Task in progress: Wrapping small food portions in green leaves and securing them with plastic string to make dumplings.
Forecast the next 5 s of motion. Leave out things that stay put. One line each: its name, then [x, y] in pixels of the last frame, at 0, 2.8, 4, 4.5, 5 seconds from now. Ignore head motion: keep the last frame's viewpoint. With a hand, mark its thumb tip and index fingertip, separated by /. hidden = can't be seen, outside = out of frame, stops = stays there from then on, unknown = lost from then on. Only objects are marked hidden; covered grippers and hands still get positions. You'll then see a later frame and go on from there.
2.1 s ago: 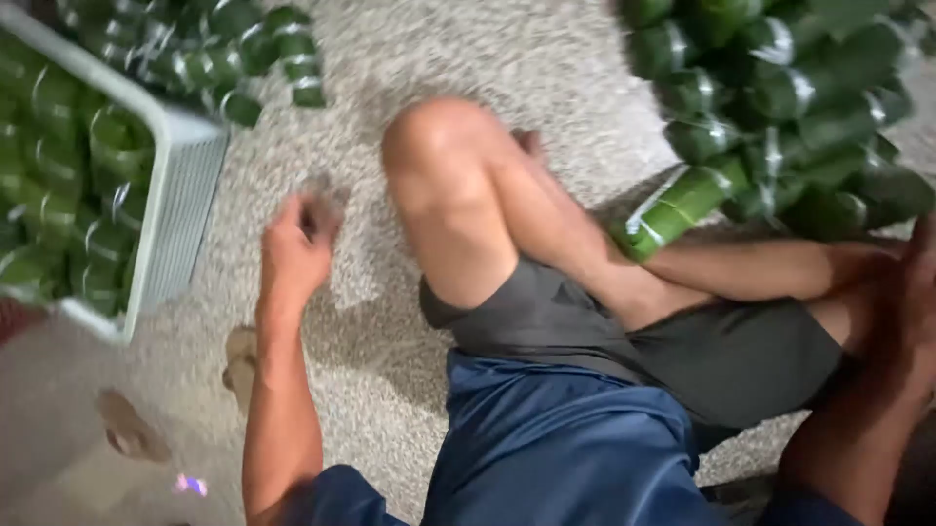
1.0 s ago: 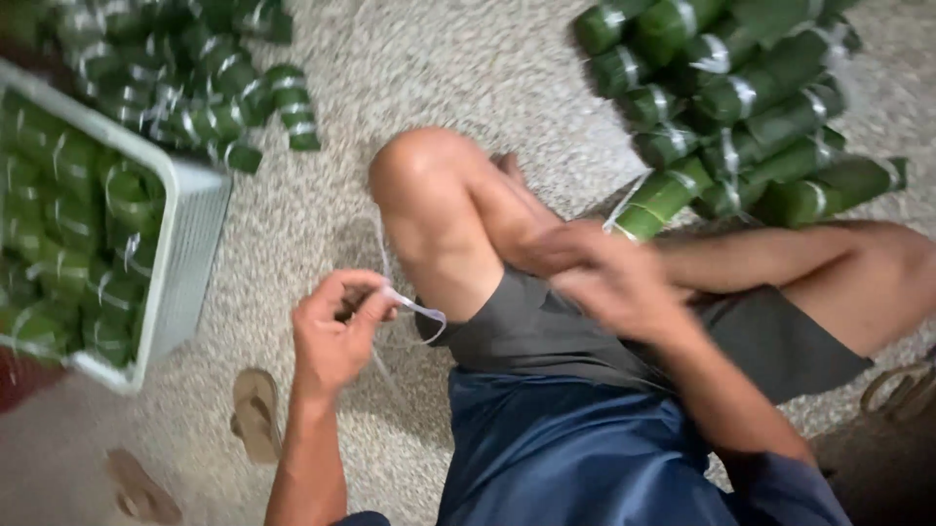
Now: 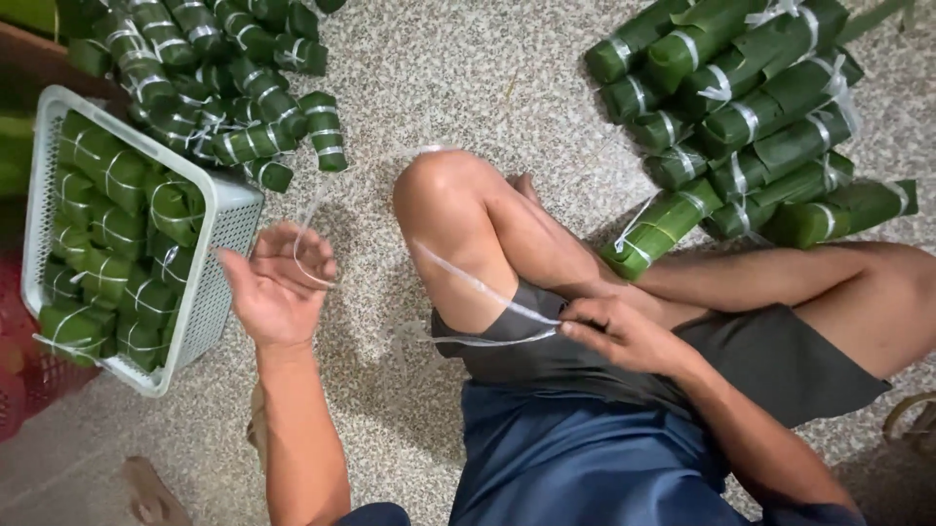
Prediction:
white plastic string: [505, 304] [680, 317] [706, 212] [705, 212] [676, 213]
left hand: [217, 255]/[286, 228] [532, 248]/[560, 225] [705, 208]/[702, 209] [688, 217]/[688, 215] [650, 147]/[656, 153]
right hand: [563, 321]/[560, 338] [901, 230]/[911, 134] [720, 212]/[714, 193] [730, 205]/[709, 209] [706, 247]/[704, 260]

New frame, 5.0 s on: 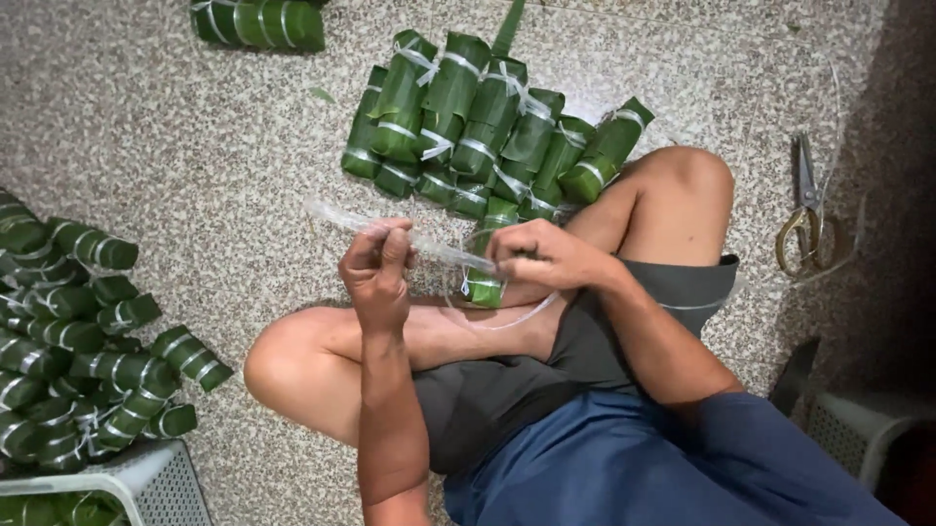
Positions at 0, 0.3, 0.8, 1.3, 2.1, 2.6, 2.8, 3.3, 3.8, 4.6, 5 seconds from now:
green leaf-wrapped roll: [490, 254] [490, 254] [489, 244] [460, 261] [489, 231] [492, 248] [476, 250] [431, 247] [442, 255] [482, 275] [460, 256]
white plastic string: [456, 259] [470, 258] outside [582, 210] [522, 180] [524, 181] [518, 182] [497, 220] [510, 204] [435, 262] [516, 293]
left hand: [399, 228]/[408, 228] [453, 233]/[454, 226] [507, 264]/[463, 233] [450, 279]/[459, 237] [476, 245]/[471, 234] [487, 272]/[459, 235] [460, 255]/[473, 238] [401, 257]/[422, 245] [419, 269]/[446, 238] [475, 297]/[473, 249] [462, 277]/[452, 253]
right hand: [496, 266]/[506, 274] [476, 267]/[480, 285] [818, 176]/[816, 192] [501, 225]/[480, 193] [470, 241]/[485, 194] [490, 223]/[487, 198] [501, 194]/[483, 197] [482, 261]/[477, 240] [491, 221]/[487, 221] [506, 267]/[503, 271] [537, 308]/[556, 315]

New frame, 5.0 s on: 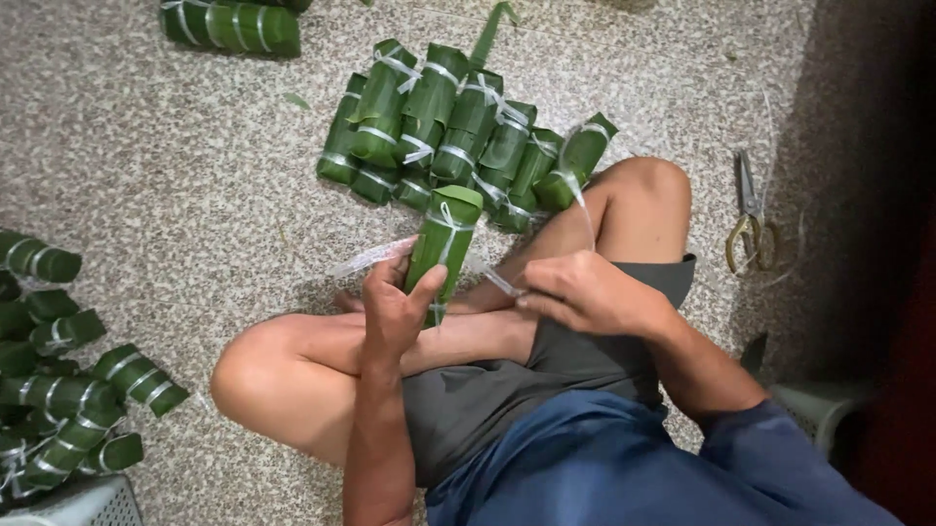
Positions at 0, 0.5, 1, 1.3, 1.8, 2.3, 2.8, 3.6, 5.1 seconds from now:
green leaf-wrapped roll: [442, 253] [491, 287] [438, 261] [442, 251] [472, 228] [437, 266] [448, 245] [466, 226] [485, 228]
white plastic string: [500, 283] [460, 275] [469, 249] [463, 250] [464, 241] [461, 259] [464, 238] [465, 232] [511, 255]
left hand: [447, 270]/[434, 248] [479, 323]/[470, 285] [411, 265]/[411, 260] [425, 266]/[433, 259] [448, 256]/[441, 225] [379, 226]/[392, 220] [380, 228]/[392, 220] [452, 225]/[451, 222] [469, 244]/[469, 257]
right hand: [522, 295]/[539, 302] [457, 257]/[460, 247] [450, 267]/[461, 248] [458, 261]/[477, 246] [452, 251]/[450, 238] [450, 280]/[456, 249] [448, 257]/[479, 245] [462, 251]/[479, 252] [475, 231]/[462, 233]

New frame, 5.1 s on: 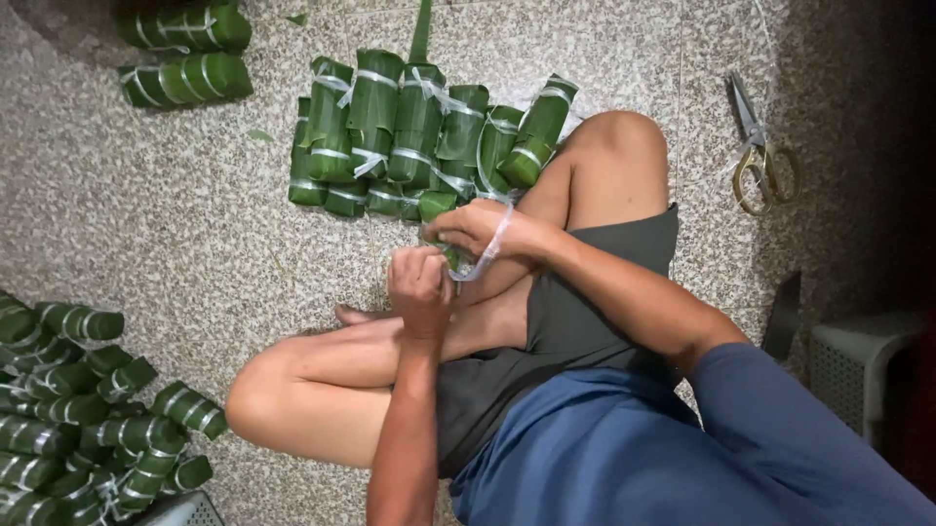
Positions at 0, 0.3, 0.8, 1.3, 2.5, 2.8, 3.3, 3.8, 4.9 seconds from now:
white plastic string: [486, 256] [455, 237] [439, 240] [449, 241] [442, 246] [441, 242] [438, 237] [437, 244] [465, 207]
left hand: [441, 253]/[443, 265] [438, 251]/[442, 255] [408, 250]/[409, 246] [447, 239]/[434, 239] [440, 248]/[438, 242] [442, 250]/[426, 245] [443, 248]/[444, 238] [438, 251]/[432, 248] [447, 253]/[443, 250]
right hand: [444, 239]/[433, 243] [447, 247]/[457, 237] [465, 236]/[473, 235] [470, 255]/[479, 244] [447, 249]/[453, 243] [443, 245]/[455, 240] [450, 254]/[462, 243] [449, 256]/[455, 247] [436, 268]/[431, 255]

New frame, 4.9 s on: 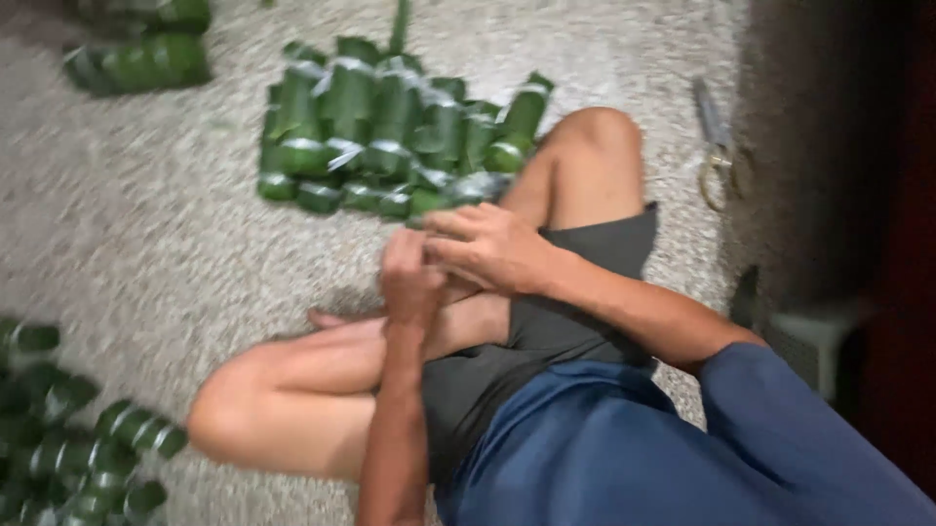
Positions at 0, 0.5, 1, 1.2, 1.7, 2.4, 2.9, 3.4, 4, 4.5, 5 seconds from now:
green leaf-wrapped roll: [427, 219] [427, 219] [427, 219] [427, 219] [427, 219] [427, 219] [427, 219] [437, 230] [401, 239] [414, 243] [432, 274]
white plastic string: [461, 197] [410, 155] [269, 252] [257, 185] [390, 217] [395, 216] [499, 222] [708, 178] [481, 189] [500, 159] [481, 182]
gold-handled scissors: [720, 150] [757, 143] [811, 135] [736, 166] [459, 245] [761, 205] [760, 194] stops
left hand: [439, 245]/[436, 242] [285, 246]/[286, 248] [174, 270]/[179, 250] [266, 237]/[257, 254] [433, 282]/[419, 268] [399, 346]/[413, 307] [518, 317]/[520, 312] [449, 253]/[418, 234] [391, 255]/[390, 240] [395, 263]/[385, 253] [426, 304]/[399, 254]
right hand: [433, 259]/[426, 246] [776, 182]/[775, 170] [780, 186]/[791, 175] [734, 194]/[761, 166] [485, 280]/[493, 217] [747, 226]/[757, 227] [516, 337]/[505, 245] outside/[934, 134] [439, 263]/[433, 211] [453, 236]/[439, 213] [454, 287]/[435, 244]

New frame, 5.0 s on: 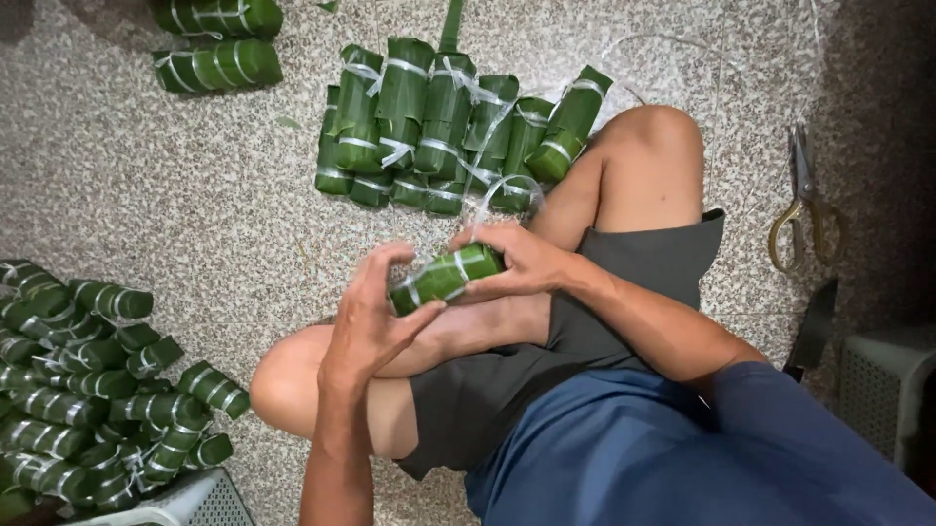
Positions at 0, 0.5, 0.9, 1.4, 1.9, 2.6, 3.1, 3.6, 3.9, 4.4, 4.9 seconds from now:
green leaf-wrapped roll: [446, 278] [437, 297] [460, 310] [473, 301] [470, 294] [419, 280] [422, 273] [482, 295] [435, 294] [453, 242] [447, 250]
white plastic string: [497, 190] [520, 225] [461, 222] [449, 238] [428, 269] [481, 258] [488, 293] [441, 290] [472, 273] [473, 262] [412, 243]
left hand: [440, 306]/[415, 258] [421, 303]/[445, 271] [454, 330]/[448, 275] [465, 326]/[437, 261] [478, 316]/[450, 261] [428, 297]/[395, 256] [430, 286]/[404, 254] [485, 309]/[466, 294] [437, 315]/[417, 277] [470, 264]/[425, 241] [396, 226]/[419, 232]
right hand: [467, 291]/[451, 249] [547, 162]/[537, 164] [460, 214]/[454, 210] [473, 246]/[465, 237] [469, 243]/[464, 233] [518, 261]/[515, 256] [509, 319]/[513, 311] [420, 295]/[423, 281] [452, 275]/[446, 267] [452, 260]/[446, 247] [453, 283]/[452, 248]

